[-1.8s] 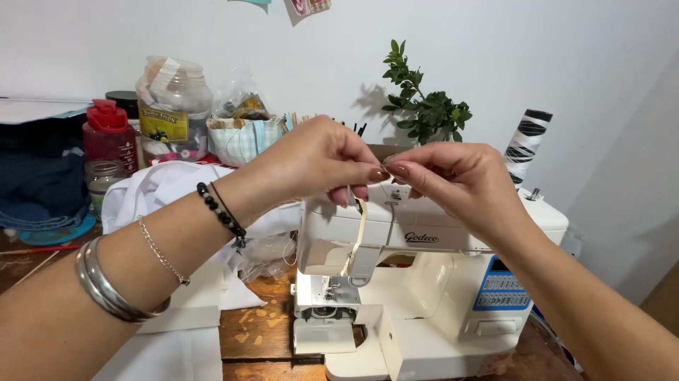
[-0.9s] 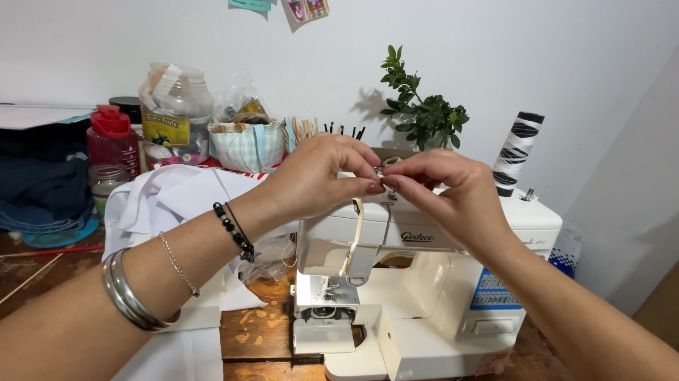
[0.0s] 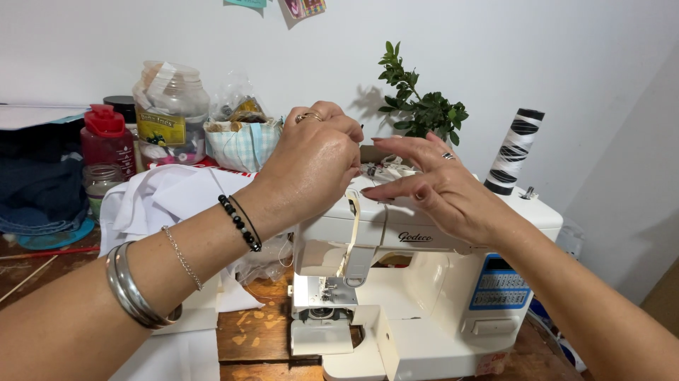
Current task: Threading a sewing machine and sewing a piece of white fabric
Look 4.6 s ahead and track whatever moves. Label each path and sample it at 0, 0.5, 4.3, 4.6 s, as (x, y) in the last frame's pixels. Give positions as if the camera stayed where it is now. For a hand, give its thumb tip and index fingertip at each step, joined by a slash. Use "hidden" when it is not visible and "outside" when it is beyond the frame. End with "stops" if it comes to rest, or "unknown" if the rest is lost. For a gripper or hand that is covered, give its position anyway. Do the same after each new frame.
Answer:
left hand: (355, 168)/(355, 175) (363, 182)/(359, 192) (356, 274)/(362, 296) (326, 280)/(329, 295)
right hand: (416, 186)/(368, 197) (470, 153)/(387, 201) unknown

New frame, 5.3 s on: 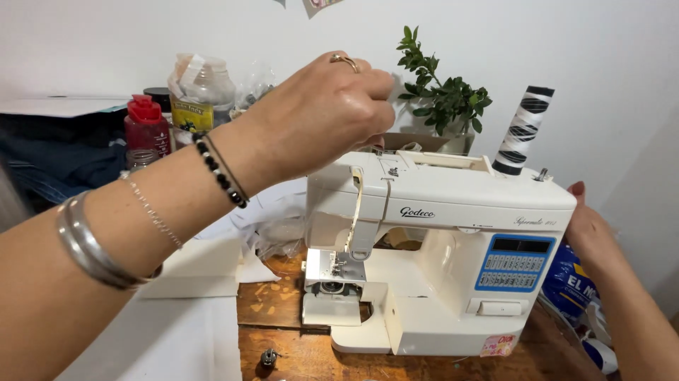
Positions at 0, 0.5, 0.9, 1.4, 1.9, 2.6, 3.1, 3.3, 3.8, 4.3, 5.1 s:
white sewing thread: (382, 157) (376, 139) (375, 138) hidden hidden (337, 258) (336, 259) (330, 265) (314, 280) (319, 286) (305, 324)
metal scissors: (420, 377) (420, 377) (420, 377) (420, 377) (420, 377) (420, 377) (420, 377) (420, 377) outside outside outside
left hand: (356, 106)/(345, 137) (375, 121)/(361, 123) (377, 122)/(359, 121) (324, 114)/(333, 132) (283, 318)/(289, 342) (288, 261)/(299, 272) (288, 259)/(301, 270) (329, 298)/(349, 287) (325, 341)/(327, 342) outside outside
right hand: (582, 181)/(557, 202) (551, 196)/(536, 198) (573, 197)/(552, 194) (561, 195)/(539, 194) (493, 214)/(487, 216) (349, 260)/(351, 254) (346, 258)/(351, 261) (348, 321)/(348, 325) outside outside outside

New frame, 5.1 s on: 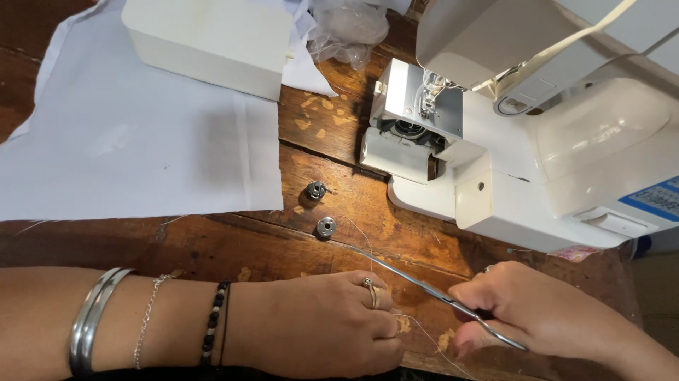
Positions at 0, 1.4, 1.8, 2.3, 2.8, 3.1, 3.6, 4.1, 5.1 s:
white sewing thread: (390, 190) (444, 134) (482, 106) (426, 121) (427, 104) (431, 98) hidden hidden hidden
metal scissors: (437, 294) (516, 272) stops
left hand: (383, 347)/(372, 349) (415, 126)/(398, 132) (444, 176)/(506, 156) (440, 169)/(427, 169) (420, 112)/(394, 129) (420, 110)/(399, 127) (422, 106)/(415, 122) (408, 107)/(412, 127) (407, 105)/(410, 121)
right hand: (443, 349)/(490, 327) (479, 189)/(490, 165) (510, 182)/(488, 170) (540, 110)/(517, 105) (505, 68)/(486, 81) (485, 78)/(470, 91) (483, 75)/(467, 90) stops

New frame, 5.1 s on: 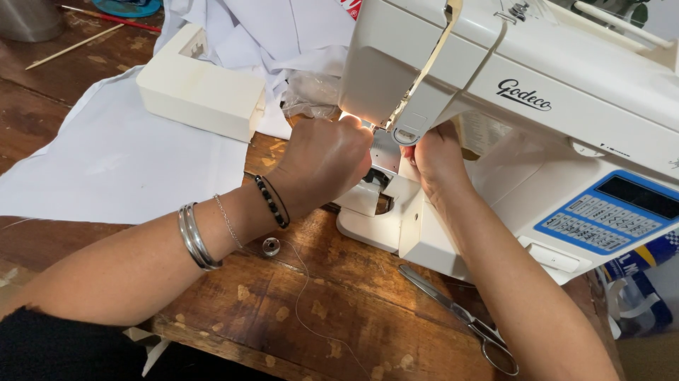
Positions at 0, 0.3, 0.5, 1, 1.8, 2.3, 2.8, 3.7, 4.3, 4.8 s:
white sewing thread: hidden hidden hidden hidden hidden (374, 150) (366, 147) (379, 160) (390, 152) (356, 153)
left hand: (345, 151)/(343, 163) (346, 155)/(343, 163) (346, 152)/(345, 163) (348, 150)/(345, 163) (351, 151)/(346, 159) (361, 153)/(358, 151) (358, 162)/(360, 152) (338, 163)/(337, 145) (328, 177)/(343, 156) (326, 187)/(354, 157)
right hand: (416, 127)/(403, 143) (413, 127)/(402, 142) (413, 127)/(402, 144) (413, 129)/(403, 146) (413, 126)/(400, 140) (374, 147)/(380, 143) (365, 145)/(374, 138) (426, 143)/(418, 147) (408, 146)/(414, 147) (362, 181)/(360, 177)

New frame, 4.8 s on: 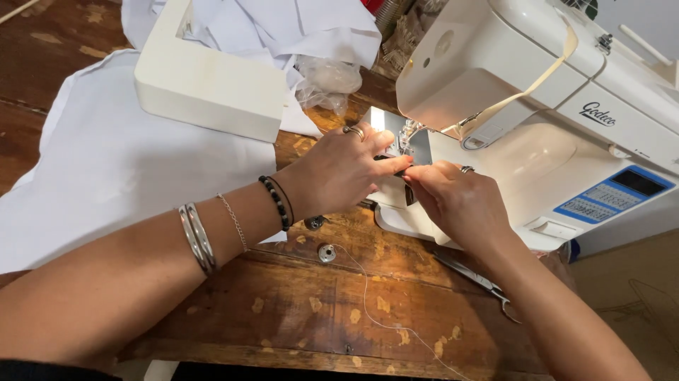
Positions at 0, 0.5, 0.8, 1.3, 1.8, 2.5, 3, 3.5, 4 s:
white sewing thread: (407, 155) (417, 130) hidden hidden hidden hidden hidden hidden hidden
silver bobbin with white thread: (327, 253) (327, 253) (327, 253) (329, 254) (391, 219) (386, 234) (383, 231) (381, 222) (382, 229)
dark metal bobbin case: (314, 222) (314, 222) (329, 221) (355, 218) (383, 215) (381, 233) (379, 230) (380, 221) (380, 229)
left hand: (374, 188)/(408, 159) (377, 193)/(374, 180) (290, 209)/(301, 241) (320, 225)/(324, 227) (392, 227)/(397, 205) (386, 239)/(393, 215) (389, 242)/(398, 211) (389, 233)/(396, 215) (389, 234)/(404, 226)
right hand: (415, 182)/(412, 177) (420, 133)/(453, 125) (437, 164)/(456, 175) (338, 265)/(342, 246) (400, 236)/(403, 211) (392, 244)/(396, 221) (380, 246)/(390, 234) (376, 259)/(375, 243) (439, 238)/(431, 233)

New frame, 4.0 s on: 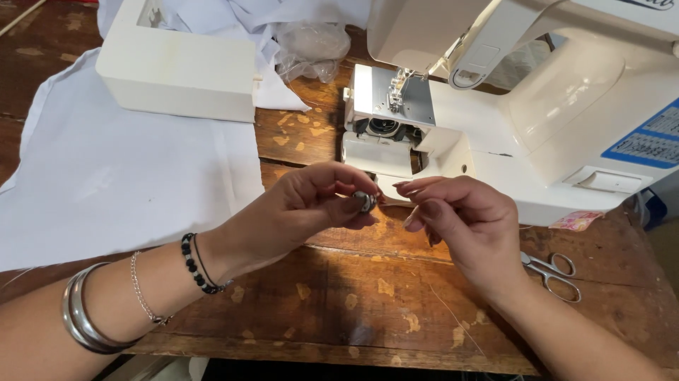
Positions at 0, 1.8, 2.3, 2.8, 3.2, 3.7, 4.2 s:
silver bobbin with white thread: (365, 201) hidden (329, 276) hidden hidden hidden hidden
dark metal bobbin case: (363, 201) hidden (327, 273) (376, 179) (400, 132) (392, 133) (384, 130)

